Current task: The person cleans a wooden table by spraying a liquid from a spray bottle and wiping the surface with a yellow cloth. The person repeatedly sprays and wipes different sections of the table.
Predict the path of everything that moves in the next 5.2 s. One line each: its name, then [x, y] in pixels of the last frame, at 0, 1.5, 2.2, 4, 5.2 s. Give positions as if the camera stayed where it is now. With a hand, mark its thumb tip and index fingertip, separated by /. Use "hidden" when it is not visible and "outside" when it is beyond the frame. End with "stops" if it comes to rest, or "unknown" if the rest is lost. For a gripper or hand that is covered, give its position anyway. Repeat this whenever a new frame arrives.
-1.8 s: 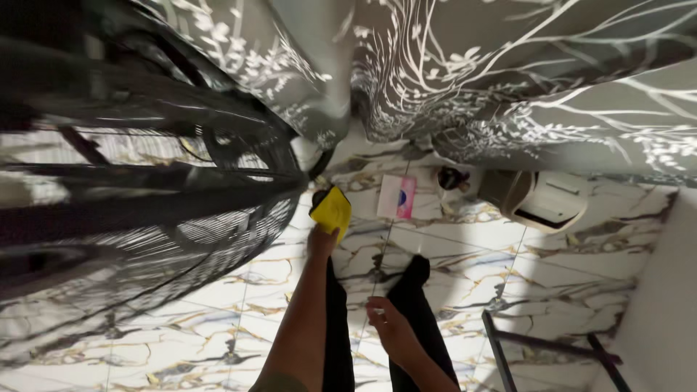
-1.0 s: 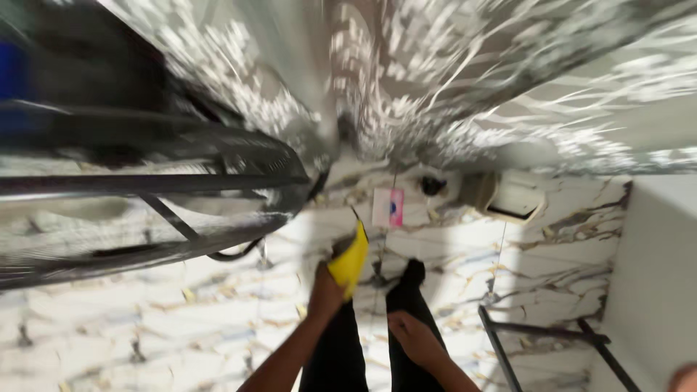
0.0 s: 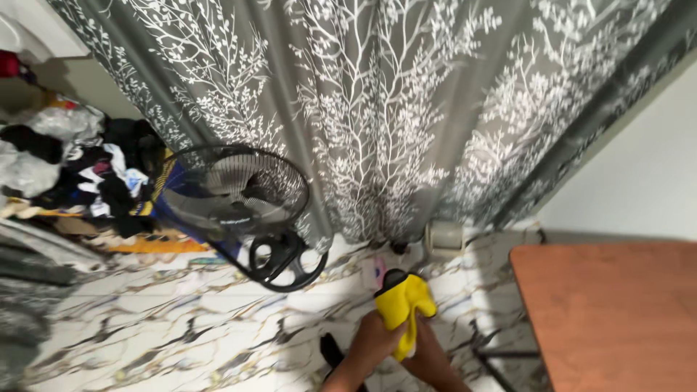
yellow cloth with black trim: [404, 306] outside outside outside outside
left hand: [406, 322]/[400, 313] outside outside unknown
right hand: [391, 352]/[400, 316] outside outside outside outside

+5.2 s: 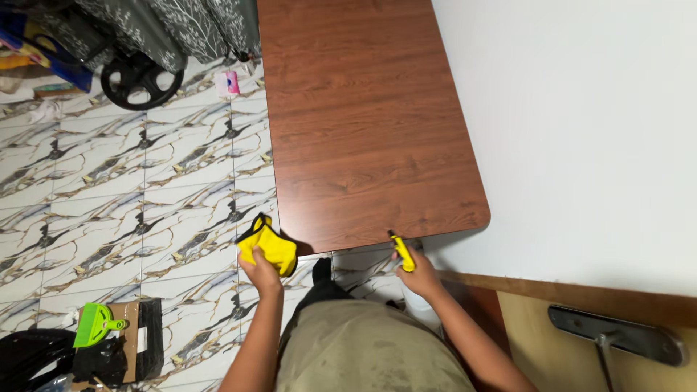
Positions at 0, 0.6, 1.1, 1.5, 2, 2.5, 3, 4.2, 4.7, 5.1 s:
yellow cloth with black trim: [268, 247] [301, 288] [279, 299] [221, 317] [183, 311] [182, 221] [174, 160] [182, 20] outside outside
white spray bottle with yellow trigger head: [412, 281] [456, 301] [386, 299] [339, 291] [290, 268] [262, 207] [250, 161] [231, 48] outside outside
left hand: [255, 247]/[248, 243] [285, 286]/[294, 277] [260, 299]/[265, 290] [202, 321]/[211, 311] [163, 315]/[173, 304] [162, 220]/[176, 215] [152, 156]/[171, 157] [168, 9]/[186, 17] outside outside
right hand: [399, 268]/[398, 251] [451, 281]/[453, 259] [373, 289]/[367, 271] [330, 275]/[330, 251] [291, 241]/[300, 221] [266, 183]/[277, 164] [254, 144]/[263, 125] [246, 33]/[257, 25] outside outside

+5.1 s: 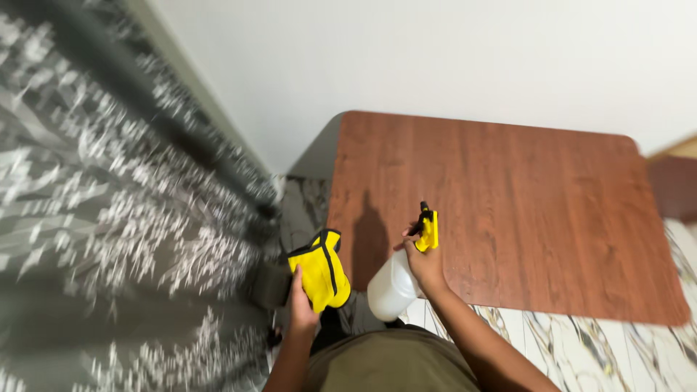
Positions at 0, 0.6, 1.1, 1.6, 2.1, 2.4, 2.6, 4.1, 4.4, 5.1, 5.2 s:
yellow cloth with black trim: [320, 272] [363, 252] [412, 270] [409, 277] [370, 258] [337, 253] [331, 249] [576, 331] [599, 336] [587, 294] [584, 297]
white spray bottle with yellow trigger head: [403, 269] [448, 310] [493, 324] [491, 312] [447, 285] [404, 265] [393, 262] outside outside [670, 345] [678, 335]
left hand: [298, 269]/[313, 259] [348, 237]/[364, 239] [396, 254]/[410, 254] [392, 265]/[404, 262] [351, 249]/[365, 245] [317, 244]/[334, 239] [312, 240]/[330, 235] [555, 298]/[577, 309] [583, 298]/[607, 317] [567, 265]/[593, 275] [562, 272]/[585, 276]
right hand: [406, 239]/[411, 224] [460, 289]/[475, 273] [503, 299]/[515, 283] [487, 288]/[489, 268] [444, 262]/[445, 241] [401, 240]/[403, 220] [391, 241]/[394, 217] outside/[591, 391] outside [669, 320]/[674, 309] [673, 310]/[678, 293]

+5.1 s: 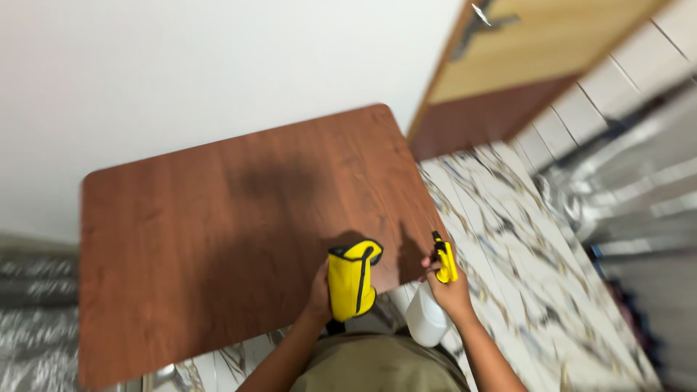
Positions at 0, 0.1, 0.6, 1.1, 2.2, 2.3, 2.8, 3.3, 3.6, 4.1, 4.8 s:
yellow cloth with black trim: [352, 280] [351, 284] [375, 305] [407, 357] [448, 317] [462, 285] [478, 218] [442, 190] [402, 135] [380, 109] [390, 122]
white spray bottle with yellow trigger head: [432, 296] [435, 285] [446, 311] [435, 336] [471, 326] [467, 322] [451, 316] [442, 309] [462, 304] [476, 240] [471, 241]
left hand: [329, 259]/[354, 259] [326, 267]/[348, 263] [363, 306]/[354, 302] [392, 344]/[380, 336] [475, 334]/[461, 323] [471, 323]/[453, 316] [443, 306]/[444, 309] [437, 305]/[436, 305] [452, 304]/[450, 304] [473, 242]/[471, 242] [466, 245]/[463, 245]
right hand: [429, 273]/[429, 261] [428, 262]/[427, 245] [438, 308]/[402, 277] [419, 338]/[392, 322] [489, 333]/[466, 304] [494, 295]/[481, 278] [479, 212]/[483, 199] [442, 179]/[439, 171] [403, 129]/[393, 125] [388, 121]/[375, 122] [395, 130]/[385, 131]

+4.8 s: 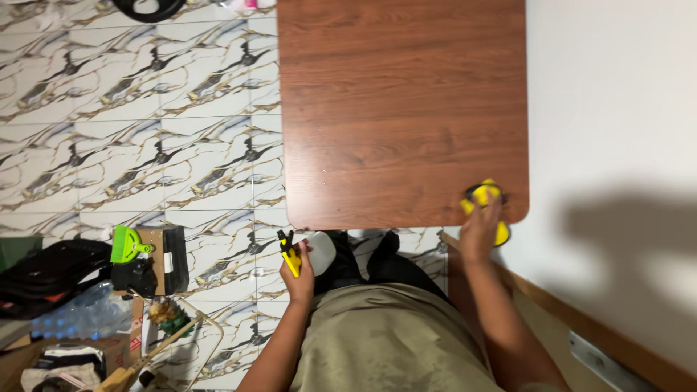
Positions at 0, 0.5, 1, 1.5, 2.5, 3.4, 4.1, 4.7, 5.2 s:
yellow cloth with black trim: [485, 209] [430, 201] [370, 210] [362, 198] [327, 203] [442, 173] [471, 201] [492, 164] [393, 165]
white spray bottle with yellow trigger head: [307, 254] [280, 230] [274, 223] [277, 230] [256, 208] [255, 226] [319, 258] [254, 226] [238, 198]
left hand: [303, 245]/[307, 245] [283, 220]/[284, 216] [276, 217]/[278, 214] [280, 222]/[281, 219] [264, 202]/[267, 200] [254, 220]/[258, 218] [322, 258]/[324, 255] [238, 213]/[247, 215] [234, 190]/[241, 190]
right hand: [471, 212]/[473, 199] [413, 205]/[414, 193] [366, 217]/[363, 209] [347, 212]/[346, 196] [329, 217]/[324, 207] [423, 189]/[428, 183] [463, 200]/[474, 183] [481, 166]/[485, 155] [394, 176]/[392, 165]

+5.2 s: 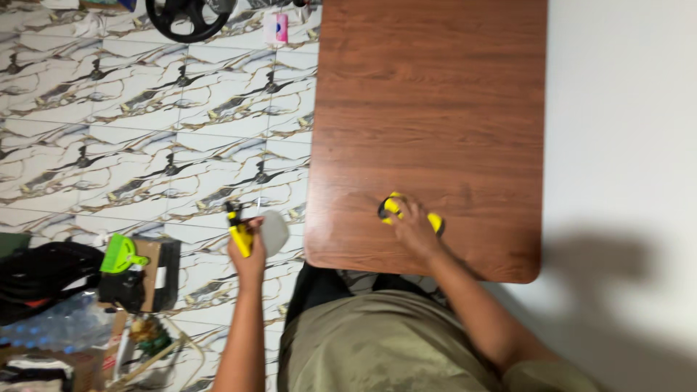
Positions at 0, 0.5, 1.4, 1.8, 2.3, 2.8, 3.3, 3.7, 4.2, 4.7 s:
yellow cloth with black trim: [406, 213] [351, 212] [369, 231] [345, 222] [333, 190] [353, 190] [335, 172] [321, 164] [315, 165] [327, 160]
white spray bottle with yellow trigger head: [257, 232] [264, 220] [245, 218] [240, 192] [231, 141] [256, 100] [276, 90] [278, 63] [282, 16] [292, 19]
left hand: [255, 225]/[260, 225] [271, 214]/[273, 217] [251, 214]/[252, 216] [248, 189]/[251, 191] [240, 142]/[242, 145] [263, 102]/[266, 105] [283, 96]/[287, 99] [280, 73]/[282, 75] [286, 23]/[287, 27] [292, 24]/[294, 27]
right hand: [407, 224]/[406, 213] [345, 230]/[333, 222] [346, 233]/[353, 224] [329, 222]/[339, 212] [323, 191]/[332, 182] [339, 171]/[348, 169] [329, 165]/[338, 163] [322, 165]/[328, 169] [316, 158]/[327, 163] [331, 149]/[336, 164]

